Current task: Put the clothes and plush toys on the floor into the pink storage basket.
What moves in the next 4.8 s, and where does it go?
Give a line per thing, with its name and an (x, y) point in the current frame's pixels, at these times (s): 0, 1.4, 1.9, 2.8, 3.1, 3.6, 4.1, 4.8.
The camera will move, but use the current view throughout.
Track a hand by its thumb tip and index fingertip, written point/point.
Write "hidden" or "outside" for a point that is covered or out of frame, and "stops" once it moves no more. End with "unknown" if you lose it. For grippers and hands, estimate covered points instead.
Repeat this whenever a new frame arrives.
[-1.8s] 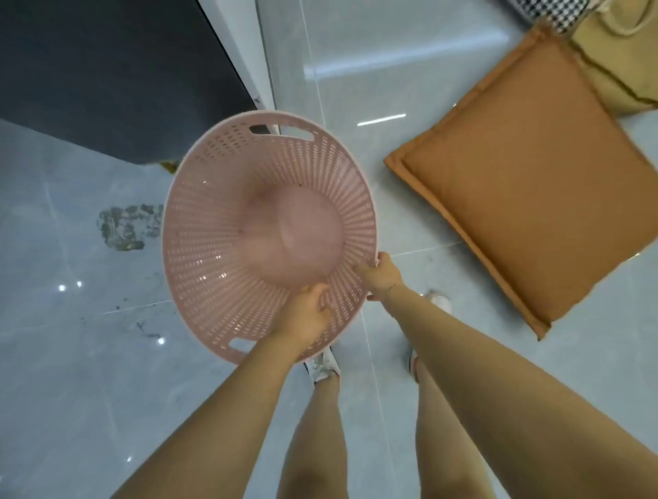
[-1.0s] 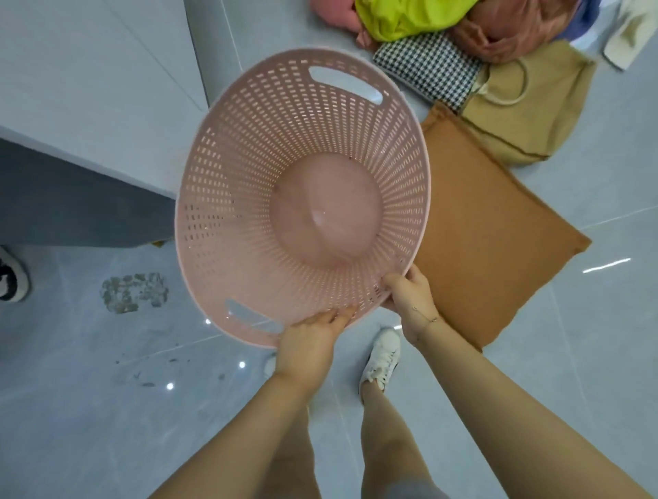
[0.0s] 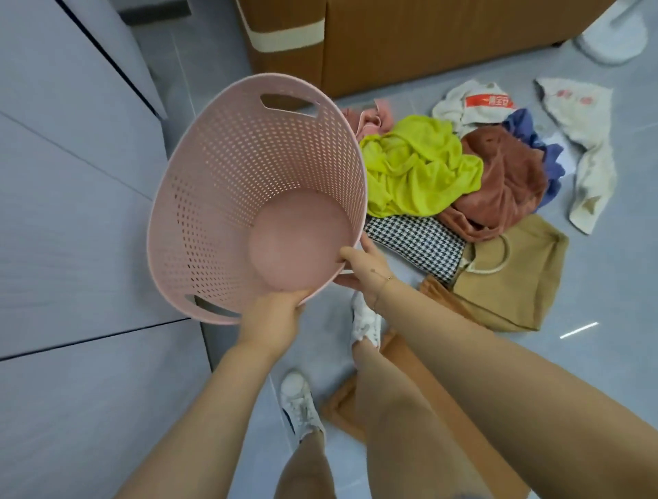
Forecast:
pink perforated storage basket: (262, 204) (324, 246) (299, 264) stops
neon yellow garment: (419, 168) (419, 168) (419, 168) (389, 172) (354, 195) (333, 206) (347, 200) (345, 202)
left hand: (303, 299)/(321, 279) (348, 251)/(335, 256) (370, 246)/(357, 233) (410, 211)/(399, 176) (351, 191)/(347, 184) (319, 195)/(313, 179) (324, 218)/(309, 194) (317, 230)/(287, 200)
right hand: (339, 259)/(341, 231) (361, 212)/(346, 200) (380, 208)/(372, 201) (406, 161)/(405, 166) (382, 172)/(364, 168) (362, 214)/(358, 186) (333, 214)/(312, 197) (349, 197)/(346, 188)

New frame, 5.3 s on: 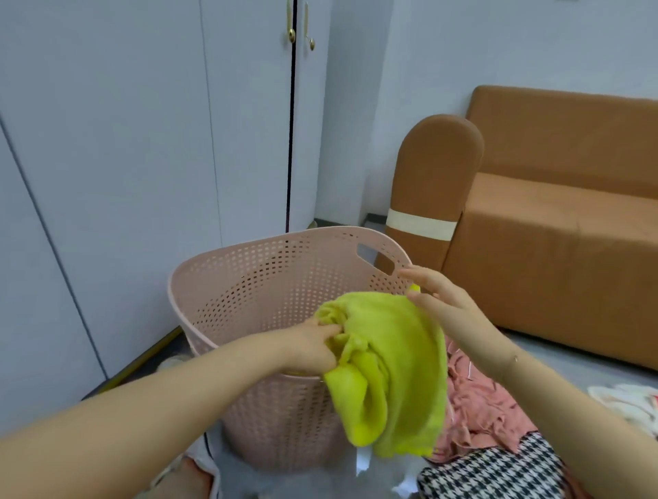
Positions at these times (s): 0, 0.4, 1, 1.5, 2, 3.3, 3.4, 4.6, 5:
pink perforated storage basket: (278, 334) (278, 334) (278, 334) (278, 334) (289, 324) (301, 347) stops
neon yellow garment: (389, 368) (387, 374) (325, 290) (299, 325) stops
pink garment with white piping: (481, 412) (481, 412) (481, 412) (481, 412) (499, 378) (417, 395) (417, 386) (379, 360) (398, 366)
left hand: (353, 357)/(352, 333) (391, 373)/(388, 354) (330, 346)/(318, 335) (396, 370)/(384, 345) (395, 346)/(396, 350) (369, 362)/(374, 332) (379, 362)/(396, 317) (311, 288)/(292, 261) (390, 378)/(398, 312)
right hand: (404, 294)/(396, 272) (403, 345)/(404, 326) (324, 237)/(323, 212) (399, 301)/(381, 273) (423, 423)/(437, 391) (371, 284)/(373, 283) (374, 281)/(371, 293) (358, 275)/(357, 283) (435, 294)/(448, 272)

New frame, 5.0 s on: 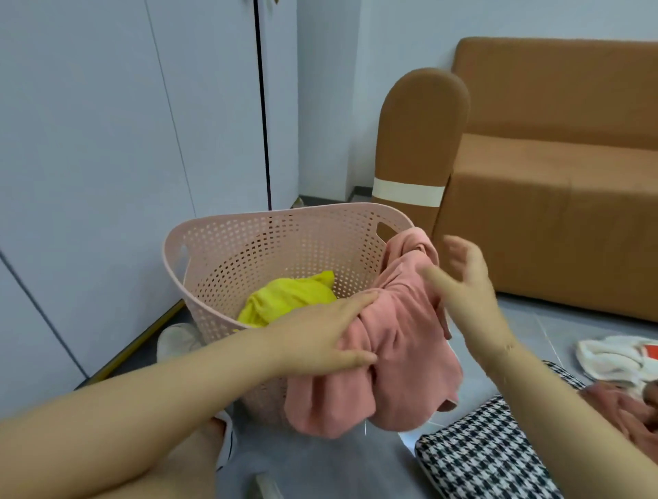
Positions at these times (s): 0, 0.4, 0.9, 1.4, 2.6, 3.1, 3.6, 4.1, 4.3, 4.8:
pink garment with white piping: (386, 340) (399, 341) (333, 266) (313, 327) stops
rust velvet garment: (625, 412) (625, 412) (625, 412) (625, 412) (625, 412) outside outside (475, 277) (392, 303) (412, 324)
left hand: (378, 352)/(383, 284) (367, 355)/(377, 303) (293, 250)/(310, 226) (310, 309)/(322, 298) outside (612, 431)/(620, 424) (595, 312)/(606, 303) (447, 199)/(461, 188) (352, 239)/(358, 225) (379, 283)/(366, 261)
right hand: (422, 262)/(435, 237) (414, 310)/(428, 289) (352, 205)/(351, 175) (369, 275)/(381, 288) outside outside outside (547, 238)/(564, 209) (435, 242)/(424, 229) (435, 272)/(403, 270)

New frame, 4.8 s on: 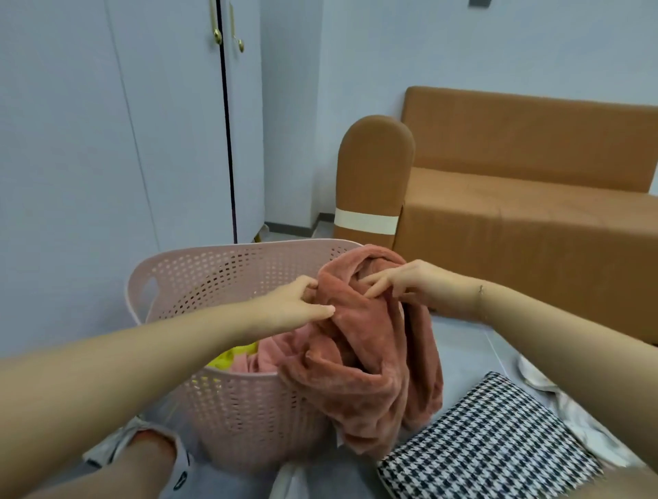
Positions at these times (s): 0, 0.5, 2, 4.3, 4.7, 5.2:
pink perforated storage basket: (242, 355) (242, 355) (242, 355) (285, 332) (277, 333) (279, 341)
rust velvet garment: (365, 345) (356, 344) (340, 324) (272, 361) (283, 366) (270, 354)
left hand: (337, 309)/(326, 288) (352, 283)/(355, 263) (297, 337)/(303, 299) (214, 324)/(224, 312) (194, 327)/(187, 349) (190, 325)/(184, 341)
right hand: (384, 297)/(357, 296) (383, 300)/(384, 276) (310, 242)/(313, 240) (253, 410)/(224, 363) (229, 361)/(219, 312) (243, 344)/(231, 334)

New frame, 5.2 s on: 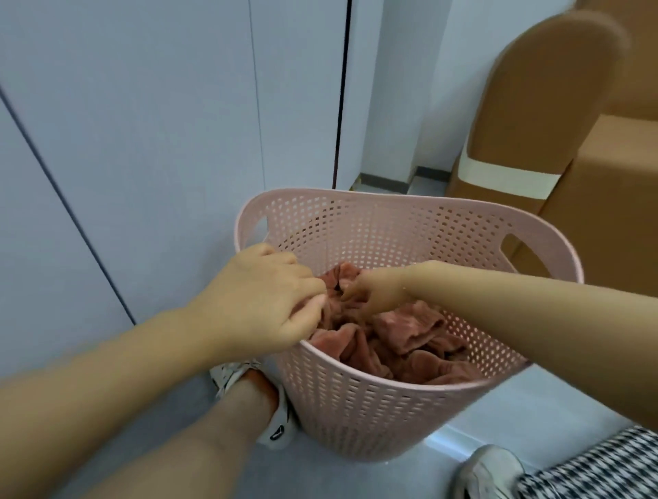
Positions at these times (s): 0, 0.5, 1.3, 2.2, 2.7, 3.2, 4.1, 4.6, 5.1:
pink perforated storage basket: (401, 319) (340, 319) (354, 313) stops
rust velvet garment: (391, 334) (378, 301) stops
pale grey-white shirt: hidden outside outside outside (617, 427) (586, 395) (633, 486) outside (633, 496)
left hand: (321, 293)/(307, 309) outside outside outside outside/(638, 379) outside (644, 495)/(634, 475) outside outside/(633, 439)
right hand: (357, 315)/(339, 298) outside outside outside outside outside outside outside outside

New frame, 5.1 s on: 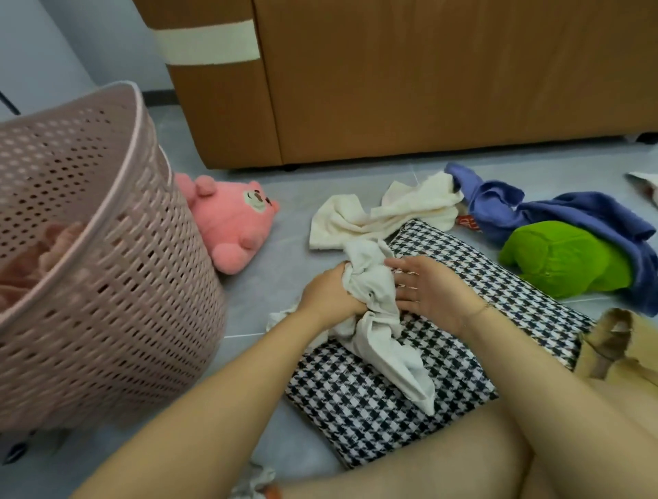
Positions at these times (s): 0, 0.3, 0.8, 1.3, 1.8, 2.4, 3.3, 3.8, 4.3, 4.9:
pale grey-white shirt: (370, 314) (324, 288) hidden outside (47, 246) outside hidden hidden hidden hidden
cream towel with red label: (386, 213) (386, 213) (386, 213) (386, 213) (386, 213) (386, 213) (386, 213) (429, 171) (383, 169) (373, 223)
left hand: (377, 299)/(363, 271) (346, 287)/(329, 251) outside outside (130, 287)/(139, 238) (97, 126)/(95, 76) (413, 220)/(409, 195) (395, 208)/(385, 208) (356, 152)/(352, 148) (386, 261)/(364, 242)
right hand: (403, 259)/(382, 266) (352, 274)/(343, 258) outside outside (61, 101)/(57, 86) (238, 124)/(203, 84) (432, 227)/(433, 217) (433, 228)/(427, 223) (419, 237)/(415, 232) (445, 227)/(480, 207)

